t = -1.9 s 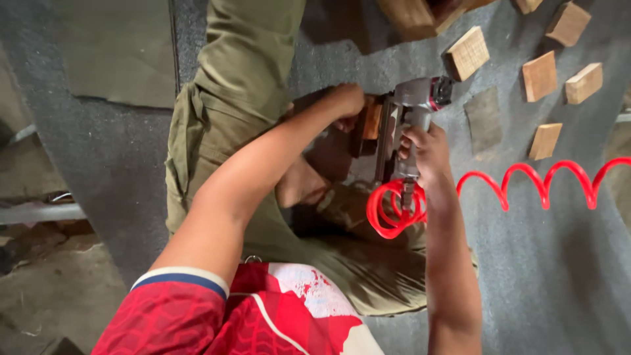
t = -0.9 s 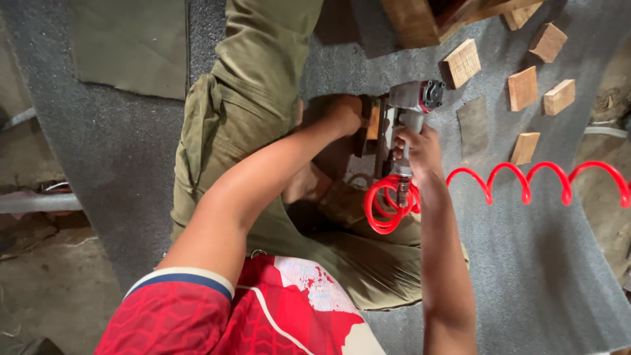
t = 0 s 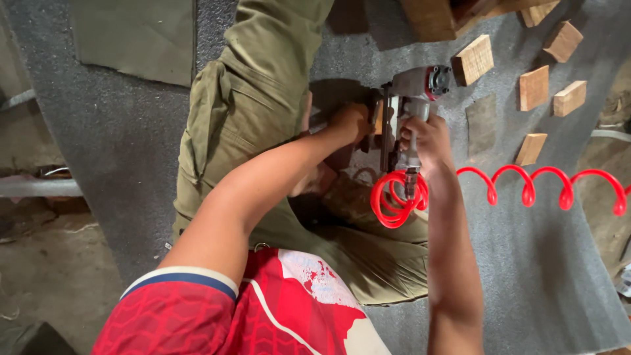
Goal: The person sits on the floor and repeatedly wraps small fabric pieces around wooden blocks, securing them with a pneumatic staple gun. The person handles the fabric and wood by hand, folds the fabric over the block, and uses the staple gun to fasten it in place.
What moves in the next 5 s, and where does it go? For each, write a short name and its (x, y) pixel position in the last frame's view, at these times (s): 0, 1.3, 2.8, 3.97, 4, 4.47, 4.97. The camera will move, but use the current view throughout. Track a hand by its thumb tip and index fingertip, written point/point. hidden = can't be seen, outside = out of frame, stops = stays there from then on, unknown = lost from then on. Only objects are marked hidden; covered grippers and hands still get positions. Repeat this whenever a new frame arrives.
grey pneumatic staple gun: (410, 113) (412, 124) (465, 122) (456, 137) stops
fabric-wrapped wooden block: (376, 118) (378, 122) (368, 129) (460, 167) (458, 169) (414, 171) (390, 167)
left hand: (378, 129)/(370, 122) (373, 132)/(365, 131) (381, 129)/(391, 121) (438, 172)/(466, 162) (436, 174)/(466, 166) (411, 153)/(428, 143) unknown
right hand: (406, 122)/(406, 125) (405, 138)/(406, 136) (451, 129)/(470, 121) (444, 181)/(473, 176) (442, 182)/(469, 176) (424, 178)/(432, 174) (400, 164)/(419, 150)

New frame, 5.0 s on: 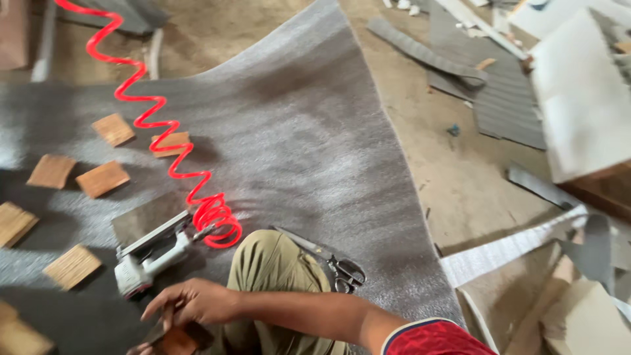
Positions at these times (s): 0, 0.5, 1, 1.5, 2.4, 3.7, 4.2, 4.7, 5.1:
grey pneumatic staple gun: (153, 256) (153, 256) (153, 256) (153, 256) (134, 267) (129, 319) (125, 331) (129, 253) (166, 217)
fabric-wrapped wooden block: (177, 341) (175, 348) (150, 340) (148, 346) (155, 336) (153, 328) (152, 332) (146, 331) (147, 341)
right hand: (175, 327)/(153, 319) (181, 338)/(158, 342) (180, 334)/(173, 336) (170, 326)/(149, 295) (153, 265)/(135, 254) (143, 316)/(149, 314) (142, 326)/(147, 324) (141, 258)/(144, 248) (187, 226)/(171, 209)

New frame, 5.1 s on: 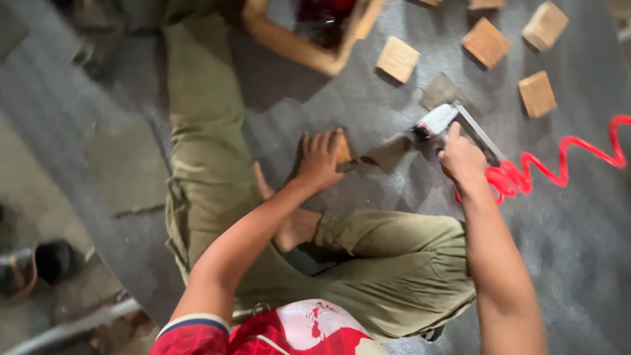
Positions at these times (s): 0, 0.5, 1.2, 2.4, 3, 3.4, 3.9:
fabric-wrapped wooden block: (340, 151) (298, 101) hidden hidden (77, 44) stops
pale wooden block: (397, 59) (397, 59) (397, 59) (375, 116) (376, 123) (441, 98) (362, 132)
olive fabric piece: (126, 168) (126, 168) (126, 168) (138, 158) (108, 174) (350, 162) (336, 140)
left hand: (346, 173)/(338, 128) (312, 125)/(277, 80) (133, 165)/(92, 160) (128, 163)/(120, 166) (96, 175)/(80, 156) (318, 157)/(318, 127) (313, 140)/(302, 117)
right hand: (442, 147)/(458, 126) (438, 145)/(451, 122) (444, 103)/(462, 80) (377, 119)/(391, 110) (357, 129)/(392, 105) (424, 101)/(436, 89) (347, 135)/(375, 118)

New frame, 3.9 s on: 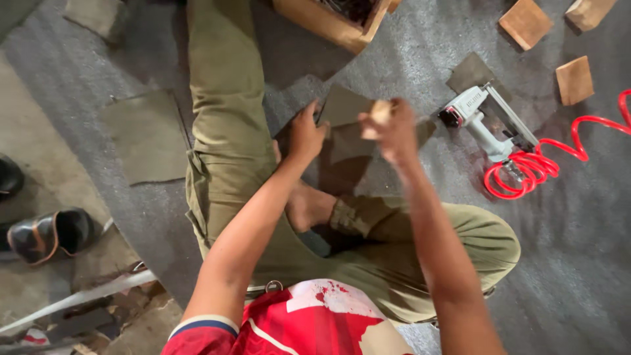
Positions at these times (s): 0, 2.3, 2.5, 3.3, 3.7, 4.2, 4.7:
pale wooden block: (379, 115) (384, 140) (397, 137) (424, 133) (353, 120) (347, 113) (356, 121)
olive fabric piece: (350, 123) (255, 68) stops
olive fabric piece: hidden hidden (51, 36) (347, 119) (342, 103) (344, 99) (362, 115)
right hand: (362, 118)/(392, 101) (387, 151)/(389, 136) (398, 141)/(420, 124) (406, 128)/(439, 112) (355, 119)/(366, 100) (350, 120)/(360, 99) (385, 123)/(393, 115)

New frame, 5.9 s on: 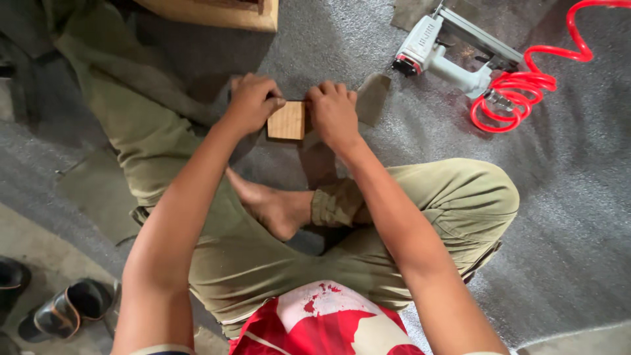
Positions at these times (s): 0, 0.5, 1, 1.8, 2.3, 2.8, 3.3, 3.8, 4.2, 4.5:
pale wooden block: (287, 120) (283, 127) (286, 127) (285, 130) (319, 89) (321, 86) (324, 88) (310, 101) (302, 100) (299, 93)
olive fabric piece: (294, 110) (282, 113) (283, 111) (294, 109) (266, 133) stops
olive fabric piece: (99, 195) (99, 195) (99, 195) (99, 195) (99, 195) (110, 178) (118, 182) (106, 185) (99, 178) (122, 173)
left hand: (284, 102)/(276, 99) (271, 110)/(266, 106) (277, 104)/(273, 97) (274, 102)/(276, 99) (215, 123)/(195, 110) (137, 171)/(123, 169) (130, 183)/(122, 181) (144, 182)/(128, 166) (139, 191)/(125, 178) (130, 191)/(118, 183)
right hand: (309, 103)/(308, 97) (304, 110)/(297, 100) (286, 118)/(283, 101) (300, 141)/(280, 110) (315, 108)/(329, 70) (322, 105)/(333, 70) (323, 109)/(337, 71) (310, 123)/(324, 83) (299, 125)/(317, 84) (293, 117)/(315, 81)

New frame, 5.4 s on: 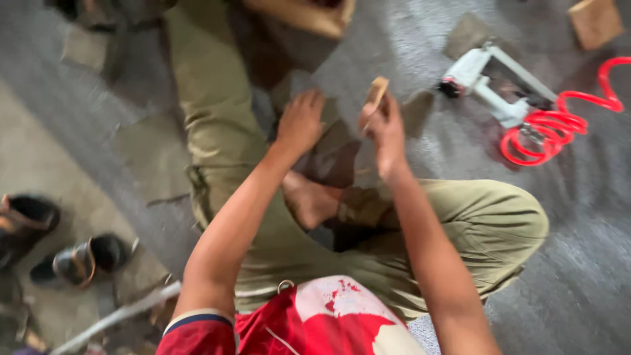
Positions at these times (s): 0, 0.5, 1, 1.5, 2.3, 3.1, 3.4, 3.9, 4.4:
pale wooden block: (376, 101) (363, 116) (413, 100) (381, 106) (324, 121) (321, 123) (319, 123) (399, 61) (399, 61)
olive fabric piece: (282, 80) (265, 52) (282, 56) (282, 56) hidden hidden hidden hidden hidden
olive fabric piece: (314, 123) (309, 135) (328, 128) (325, 113) (323, 111) (330, 113) (330, 117) (328, 120) (326, 122)
left hand: (321, 124)/(319, 99) (278, 74)/(260, 66) (324, 143)/(327, 114) (306, 101)/(296, 78) (319, 97)/(315, 80) (317, 100)/(316, 92) (313, 103)/(310, 97) (312, 103)/(307, 94) (313, 109)/(311, 104)
right hand: (370, 111)/(380, 94) (348, 133)/(379, 102) (396, 112)/(424, 94) (366, 125)/(397, 92) (337, 138)/(325, 99) (332, 133)/(324, 98) (327, 133)/(323, 101) (435, 12)/outside (568, 32)/(614, 9)

